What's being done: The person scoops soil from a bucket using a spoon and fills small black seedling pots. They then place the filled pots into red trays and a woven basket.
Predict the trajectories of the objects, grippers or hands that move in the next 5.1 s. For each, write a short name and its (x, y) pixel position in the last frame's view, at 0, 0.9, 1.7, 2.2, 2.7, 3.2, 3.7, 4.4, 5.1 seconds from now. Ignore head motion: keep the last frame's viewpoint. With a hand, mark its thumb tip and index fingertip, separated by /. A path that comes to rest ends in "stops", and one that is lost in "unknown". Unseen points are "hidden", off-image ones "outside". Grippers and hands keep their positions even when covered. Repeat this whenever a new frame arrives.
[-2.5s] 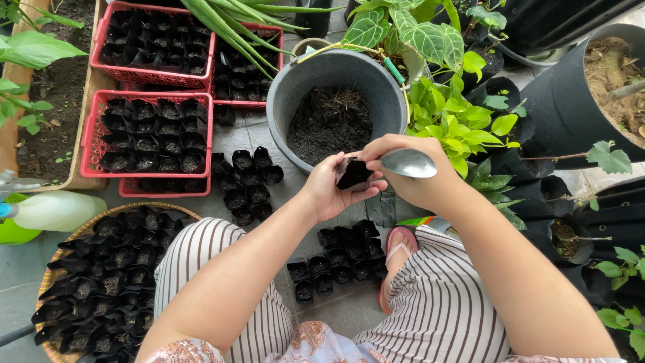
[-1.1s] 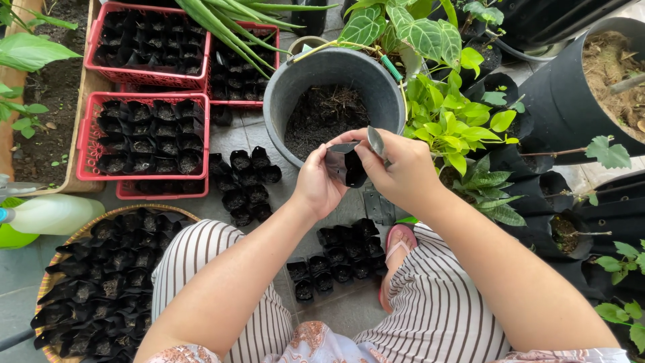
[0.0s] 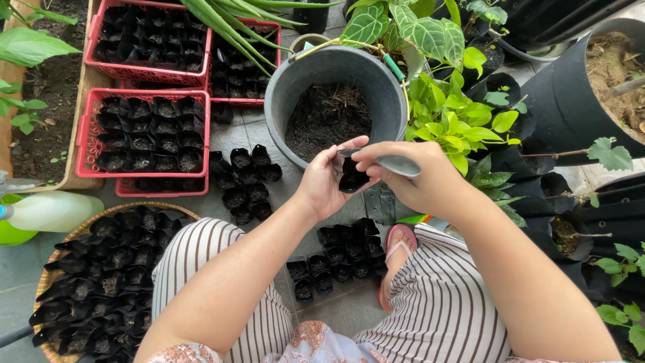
metal spoon: (389, 163) (360, 170) (390, 160) (377, 161) (384, 155) (399, 130) (392, 122) (400, 118) (375, 116)
small black plastic seedling bag: (350, 171) (344, 167) (350, 169) (347, 168) (348, 163) (347, 160) (348, 159) (344, 158) (327, 155)
left hand: (334, 144)/(363, 136) (330, 147)/(355, 136) (331, 145)/(356, 139) (326, 146)/(354, 134) (319, 144)/(344, 129) (318, 145)/(344, 129) (317, 145)/(343, 130) (316, 142)/(346, 138) (296, 140)/(323, 138)
right hand: (371, 165)/(361, 161) (347, 166)/(340, 162) (359, 159)/(353, 150) (357, 153)/(356, 151) (362, 145)/(359, 146) (375, 135)/(373, 138) (372, 138)/(372, 137) (369, 130)/(369, 131) (359, 140)/(364, 146)

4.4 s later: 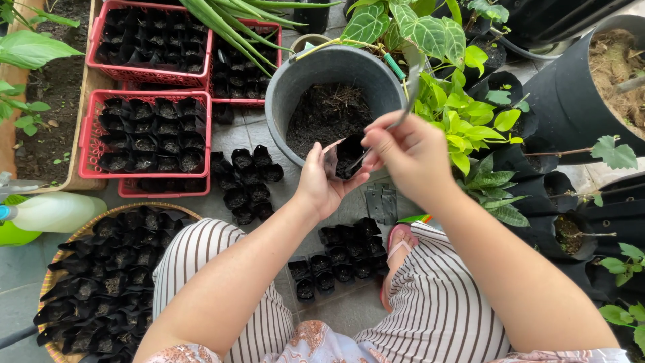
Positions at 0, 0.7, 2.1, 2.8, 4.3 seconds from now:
metal spoon: (400, 118) (375, 116) (376, 121) (310, 163) (275, 187)
small black plastic seedling bag: (345, 158) (329, 155) (355, 159) (307, 178) (269, 198)
left hand: (318, 142)/(347, 139) (298, 140)/(324, 139) (353, 163)/(334, 139) (295, 179)/(301, 178) (256, 205)/(260, 195)
right hand: (369, 129)/(369, 131) (359, 141)/(365, 146) (383, 148)/(381, 153) (319, 181)/(327, 181) (277, 201)/(284, 204)

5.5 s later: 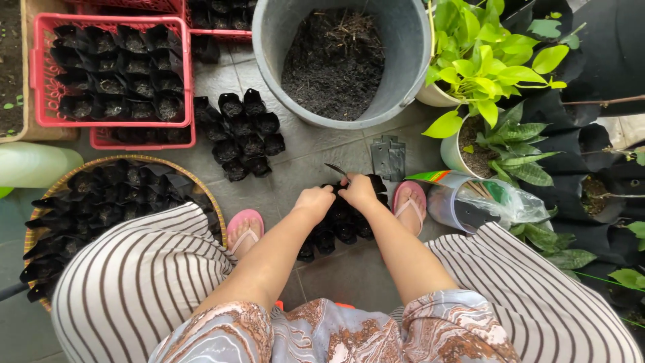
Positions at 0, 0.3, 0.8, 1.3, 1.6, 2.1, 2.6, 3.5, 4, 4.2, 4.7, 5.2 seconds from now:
metal spoon: (340, 171) (335, 171) (336, 160) (350, 136) (384, 115) (464, 69) (457, 40) (474, 17) (457, 87) (448, 100) (457, 93) (413, 116)
small black plastic seedling bag: (336, 190) (337, 189) (332, 178) (338, 157) (364, 150) (410, 132) (390, 114) (377, 108) (378, 111) (384, 123) (381, 111) (371, 104)
left hand: (321, 202)/(328, 199) (320, 196)/(327, 191) (315, 180)/(318, 184) (313, 162)/(316, 171) (333, 153)/(335, 165) (367, 163)/(371, 171) (328, 63)/(384, 64) (332, 49)/(389, 81) (336, 49)/(397, 82) (346, 57)/(404, 92) (329, 46)/(398, 82) (327, 45)/(394, 79)
right hand: (341, 192)/(342, 186) (339, 191)/(341, 180) (339, 178)/(340, 174) (353, 160)/(355, 160) (381, 156)/(386, 158) (441, 123)/(443, 123) (435, 96)/(427, 103) (469, 31)/(433, 55) (412, 93)/(399, 105) (399, 93)/(392, 108) (425, 90)/(411, 109) (405, 101)/(385, 114)

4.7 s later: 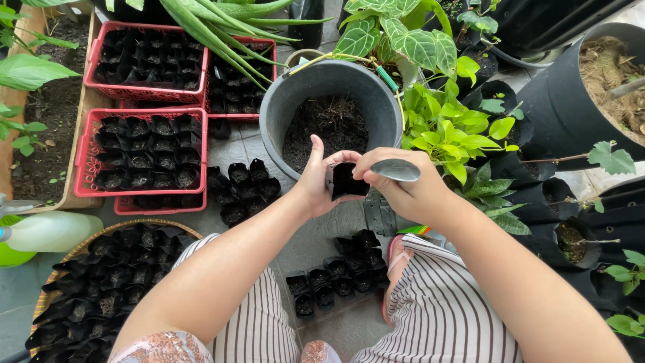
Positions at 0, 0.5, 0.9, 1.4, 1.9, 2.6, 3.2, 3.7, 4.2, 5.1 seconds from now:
metal spoon: (391, 170) (366, 185) (387, 177) (384, 176) (379, 158) (387, 141) (372, 177) (368, 156) (374, 143) (380, 170)
small black plastic seedling bag: (346, 180) (338, 176) (344, 175) (344, 176) (346, 171) (345, 172) (338, 169) (344, 183) (344, 180) (339, 173)
left hand: (307, 134)/(361, 157) (305, 133)/(358, 155) (302, 133)/(353, 153) (309, 132)/(358, 155) (305, 133)/(347, 149) (305, 133)/(347, 148) (298, 132)/(348, 151) (314, 130)/(361, 157) (314, 131)/(360, 157) (327, 139)/(354, 147)
right hand: (368, 169)/(362, 180) (359, 175)/(346, 184) (365, 160)/(357, 163) (361, 158)/(356, 163) (365, 150)/(361, 155) (366, 147)/(362, 155) (349, 176)/(343, 185) (347, 162)/(344, 171) (355, 154)/(353, 159) (353, 166)/(348, 173)

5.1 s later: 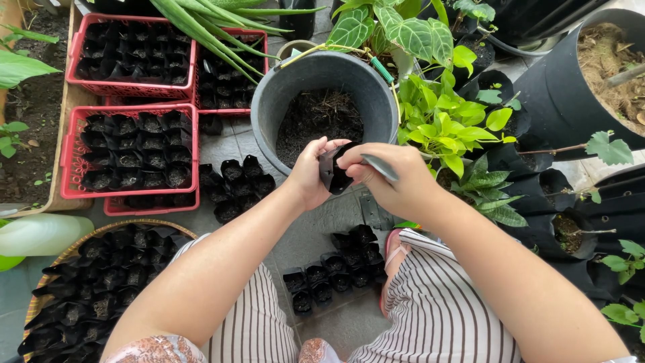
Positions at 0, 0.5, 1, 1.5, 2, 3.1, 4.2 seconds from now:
metal spoon: (378, 167) (388, 168) (393, 169) (391, 168) (374, 137) (390, 151) (394, 154)
small black plastic seedling bag: (336, 169) (337, 164) (337, 158) (338, 154) (336, 155) (341, 163) (343, 178)
left hand: (322, 133)/(350, 141) (327, 143)/(347, 139) (327, 142)/(343, 138) (325, 138)/(341, 135) (306, 127)/(336, 130) (317, 124)/(353, 137) (313, 125)/(363, 161)
right hand: (349, 164)/(345, 170) (360, 164)/(355, 175) (364, 160)/(358, 171) (365, 157)/(357, 162) (355, 137)/(350, 139) (362, 138)/(357, 145) (353, 161)/(354, 169)

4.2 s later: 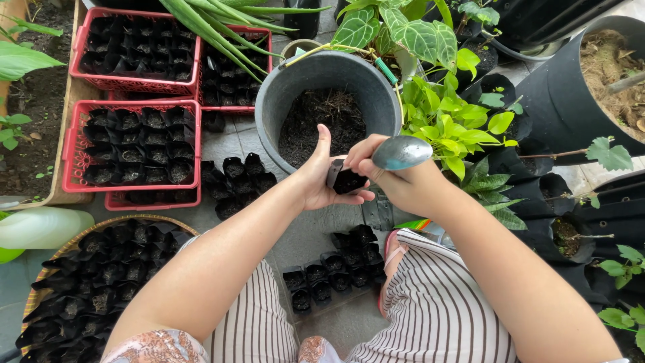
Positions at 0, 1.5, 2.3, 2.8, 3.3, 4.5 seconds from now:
metal spoon: (398, 154) (368, 91) (334, 146) (322, 165) (339, 147) (320, 127)
small black plastic seedling bag: (346, 177) (305, 134) (299, 145) (285, 135) (273, 129) (309, 150)
left hand: (316, 124)/(366, 160) (276, 112)/(299, 111) (277, 125)/(298, 114) (265, 120)/(285, 107) (249, 118)/(263, 106) (296, 122)/(316, 129)
right hand: (357, 160)/(358, 168) (378, 105)/(375, 108) (329, 166)/(330, 167) (333, 165)/(326, 164) (355, 147)/(349, 146) (348, 131)/(339, 129)

